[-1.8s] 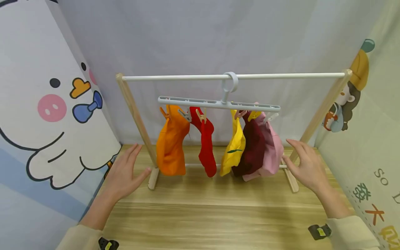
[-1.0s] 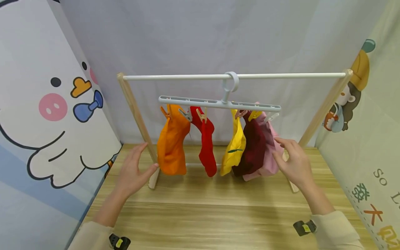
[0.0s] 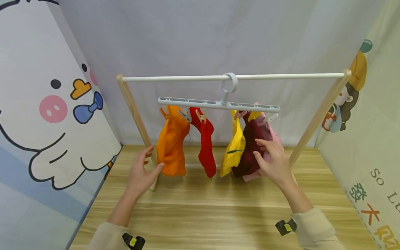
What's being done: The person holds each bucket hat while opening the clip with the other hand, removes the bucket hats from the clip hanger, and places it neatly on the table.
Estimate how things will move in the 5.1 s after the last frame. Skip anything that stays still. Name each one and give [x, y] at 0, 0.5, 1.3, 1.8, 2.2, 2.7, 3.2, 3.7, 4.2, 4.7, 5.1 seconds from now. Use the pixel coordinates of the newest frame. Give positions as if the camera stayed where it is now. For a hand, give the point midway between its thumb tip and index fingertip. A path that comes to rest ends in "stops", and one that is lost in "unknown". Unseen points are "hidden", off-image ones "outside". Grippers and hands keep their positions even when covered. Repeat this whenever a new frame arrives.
orange bucket hat: [172, 143] [172, 143] [172, 143] [171, 143] [172, 143] [172, 143] [172, 144] [172, 144] [172, 146] [173, 149] [175, 153]
left hand: [159, 154] [160, 153] [162, 149] [163, 147] [163, 146] [165, 146] [166, 150] [166, 151] [167, 154] [169, 158] [171, 160]
right hand: [250, 146] [241, 142] [225, 135] [214, 132] [206, 130] [199, 128] [191, 126] [185, 125] [180, 124] [175, 124] [171, 124]

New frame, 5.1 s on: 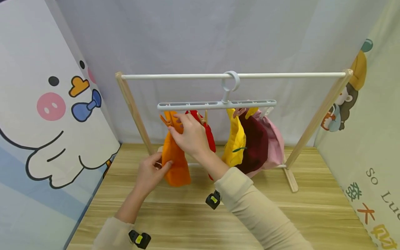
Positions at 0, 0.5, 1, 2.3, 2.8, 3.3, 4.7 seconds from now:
orange bucket hat: [175, 152] [177, 157] [179, 163] [176, 165] [176, 167] [176, 172] [159, 177]
left hand: [171, 159] [173, 162] [175, 166] [172, 168] [171, 165] [169, 167] [151, 170]

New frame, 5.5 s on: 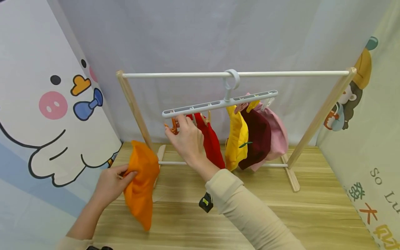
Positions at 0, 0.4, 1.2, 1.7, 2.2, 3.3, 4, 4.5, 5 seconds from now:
orange bucket hat: [142, 181] [132, 183] [114, 182] [104, 180] [98, 178] [92, 179] [106, 184] [115, 185] [123, 183]
left hand: [135, 173] [127, 173] [110, 167] [101, 166] [94, 164] [89, 165] [105, 172] [118, 175] [127, 179]

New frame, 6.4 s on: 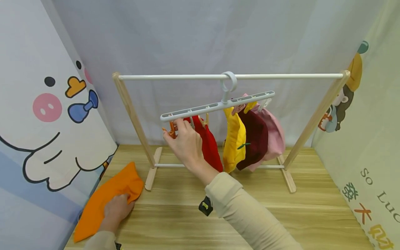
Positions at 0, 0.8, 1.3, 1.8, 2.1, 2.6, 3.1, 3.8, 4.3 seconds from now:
pale blue clip hanger: [221, 105] [220, 105] [217, 106] [217, 106] [217, 107] [216, 106] [214, 106] stops
left hand: [134, 196] [132, 196] [133, 196] [136, 191] [139, 187] [143, 182] [145, 180] [147, 178] [150, 175]
right hand: [168, 128] [166, 127] [164, 127] [164, 125] [165, 124] [165, 122] [164, 119] [164, 118] [168, 117]

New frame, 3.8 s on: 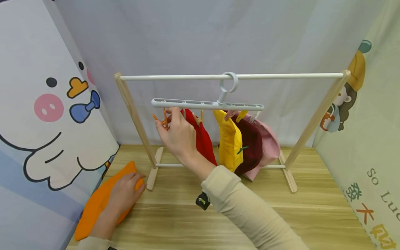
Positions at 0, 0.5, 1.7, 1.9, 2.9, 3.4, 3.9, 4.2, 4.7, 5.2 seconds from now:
left hand: [147, 178] [150, 175] [163, 167] [166, 166] [183, 158] [193, 154] [200, 151] [203, 148] stops
right hand: [163, 118] [167, 117] [179, 121] [182, 121] [204, 120] [209, 119] [210, 120] stops

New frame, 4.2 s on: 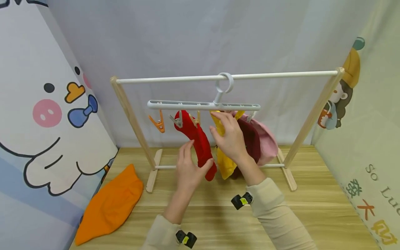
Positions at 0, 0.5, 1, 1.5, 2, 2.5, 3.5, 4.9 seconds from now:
red sock: [201, 143] [200, 142] [200, 143] [199, 143] [198, 145] [197, 147] [195, 149] [199, 152]
left hand: [200, 148] [203, 147] [203, 148] [202, 152] [199, 154] stops
right hand: [208, 121] [208, 122] [208, 123] [207, 122] [204, 121] [198, 121] [192, 119] [194, 120]

